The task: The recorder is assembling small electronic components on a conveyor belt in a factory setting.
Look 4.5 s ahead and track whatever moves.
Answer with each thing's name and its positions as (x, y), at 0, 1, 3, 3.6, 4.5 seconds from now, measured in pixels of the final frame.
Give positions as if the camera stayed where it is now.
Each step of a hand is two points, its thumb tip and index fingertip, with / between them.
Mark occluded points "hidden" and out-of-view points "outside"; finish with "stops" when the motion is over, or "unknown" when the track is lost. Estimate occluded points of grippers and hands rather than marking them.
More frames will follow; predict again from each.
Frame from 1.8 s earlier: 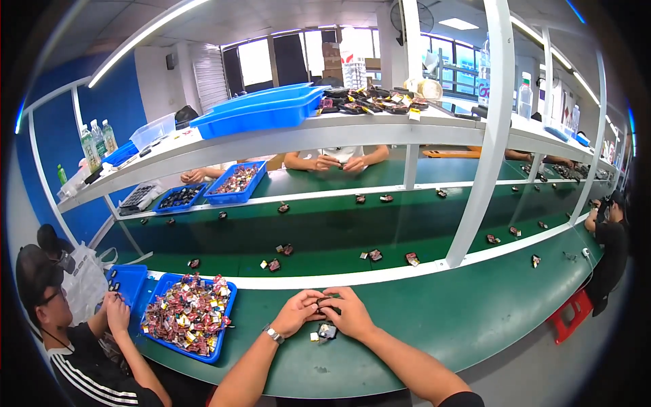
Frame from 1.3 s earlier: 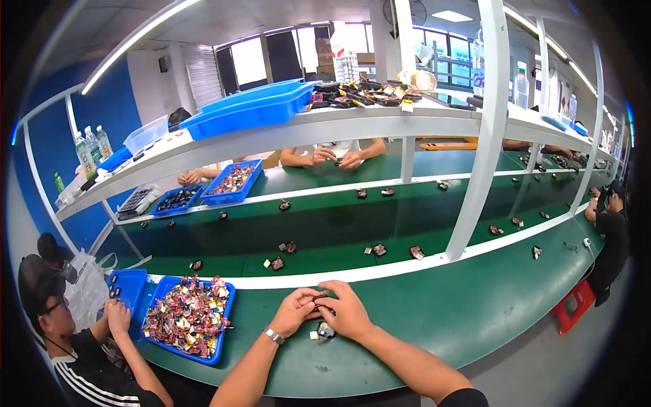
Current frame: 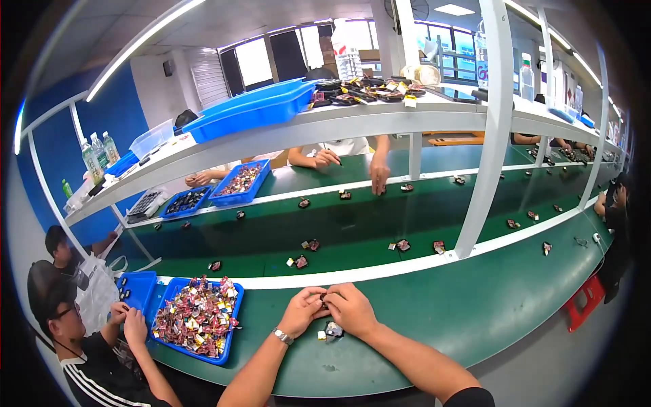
small black module with red circuit board: (323, 298) (322, 301) (415, 248) stops
small black module with red circuit board: (402, 245) (402, 245) (321, 309) (323, 305) (326, 303)
right hand: (329, 305)/(326, 299) (328, 301)/(327, 296) (341, 311)/(333, 287) (335, 308)/(334, 304) (333, 308)/(331, 303)

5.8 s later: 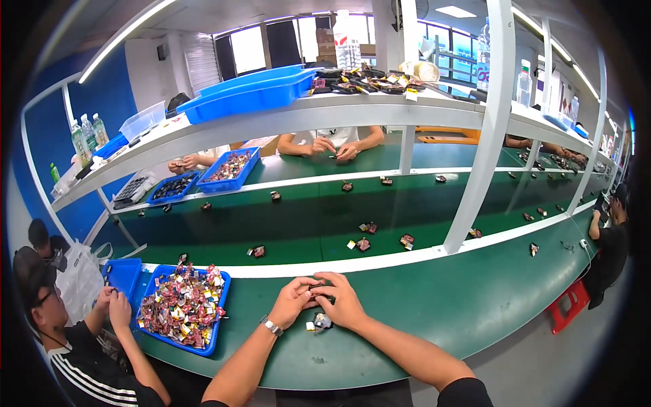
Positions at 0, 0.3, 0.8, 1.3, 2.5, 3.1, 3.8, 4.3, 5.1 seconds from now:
small black module with red circuit board: (316, 291) (315, 291) (313, 294) (312, 293) (327, 252) stops
small black module with red circuit board: (362, 244) (362, 244) (362, 244) (362, 244) (369, 263) hidden hidden hidden hidden
small black module with red circuit board: (369, 228) (369, 228) (369, 228) (369, 228) (369, 228) (343, 258) (300, 295) (306, 294) (315, 291)
right hand: (318, 299)/(314, 291) (321, 294)/(319, 288) (320, 294)/(319, 287) (322, 293)/(320, 283) (369, 283)/(368, 259) (368, 264)/(368, 236) (331, 299)/(330, 292) (326, 297)/(325, 292) (323, 296)/(321, 291)

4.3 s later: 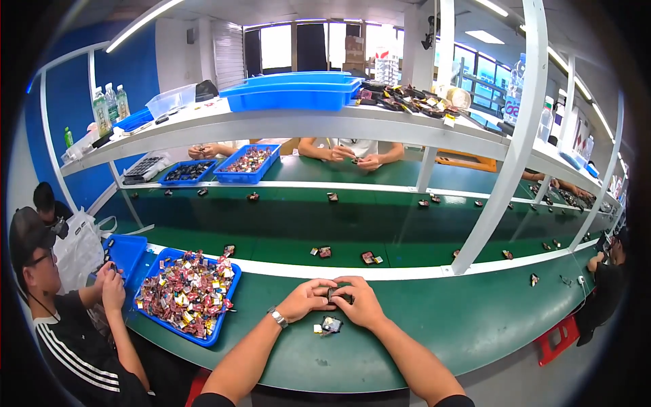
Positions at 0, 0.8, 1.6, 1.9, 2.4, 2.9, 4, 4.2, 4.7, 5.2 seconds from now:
small black module with red circuit board: (335, 295) (349, 293) (354, 289) (363, 289) (360, 286) (358, 285) (343, 289) (345, 289) (343, 291) (349, 290)

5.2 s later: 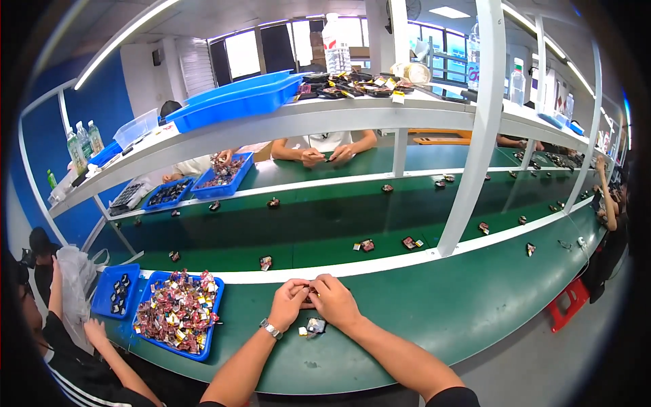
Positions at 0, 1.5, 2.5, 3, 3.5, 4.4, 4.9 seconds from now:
small black module with red circuit board: (309, 292) (328, 253) stops
small black module with red circuit board: (366, 245) (383, 244) (312, 297) stops
right hand: (312, 294)/(313, 287) (380, 249)/(389, 232) (323, 304)/(324, 297) (324, 303)/(320, 297) (319, 303)/(319, 300) (316, 300)/(313, 294) (314, 299)/(310, 294)

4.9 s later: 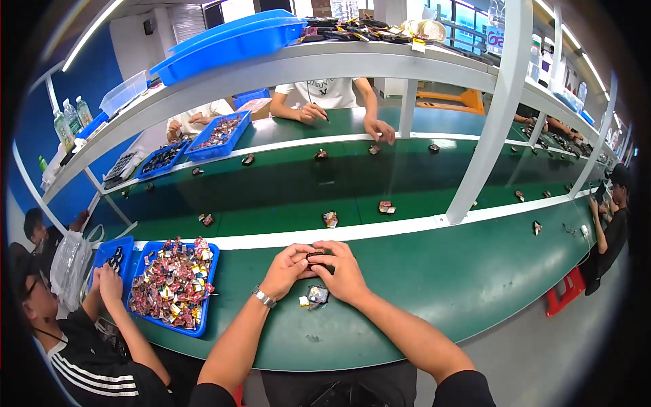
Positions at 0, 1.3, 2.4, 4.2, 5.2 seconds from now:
small black module with red circuit board: (315, 259) (318, 260) (372, 205) stops
small black module with red circuit board: (331, 219) (331, 219) (351, 214) (308, 254) (273, 262)
left hand: (308, 261)/(312, 252) (310, 260)/(316, 250) (305, 251)/(309, 239) (305, 262)/(310, 244) (317, 260)/(323, 243)
right hand: (316, 267)/(313, 260) (320, 261)/(319, 256) (356, 218)/(373, 206) (318, 259)/(315, 252) (327, 258)/(324, 254)

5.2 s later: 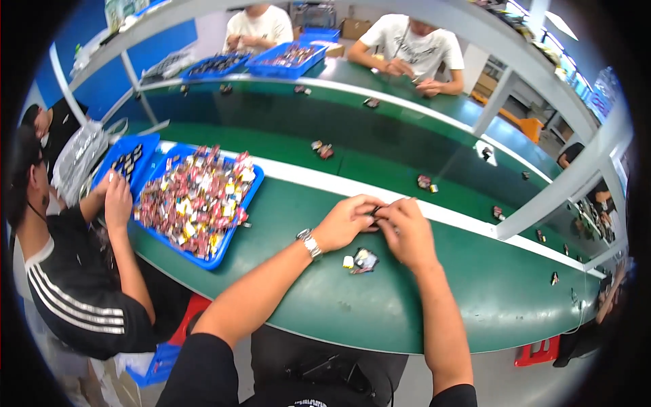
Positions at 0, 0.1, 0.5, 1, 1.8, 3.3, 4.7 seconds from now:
small black module with red circuit board: (374, 215) (375, 214) (375, 215) (373, 215) (371, 211) (370, 215) (422, 181)
small black module with red circuit board: (323, 151) (323, 151) (323, 151) (323, 151) (323, 151) (323, 151) (382, 199)
left hand: (370, 220)/(382, 204) (366, 221)/(378, 205) (365, 220)/(375, 204) (362, 216)/(369, 204) (357, 212)/(362, 200) (359, 212)/(366, 202) (356, 198)/(363, 199)
right hand: (383, 222)/(383, 217) (380, 225)/(379, 219) (376, 223)/(378, 219) (370, 222)/(371, 219) (365, 221)/(365, 212) (369, 216)/(372, 211) (383, 210)/(388, 178)

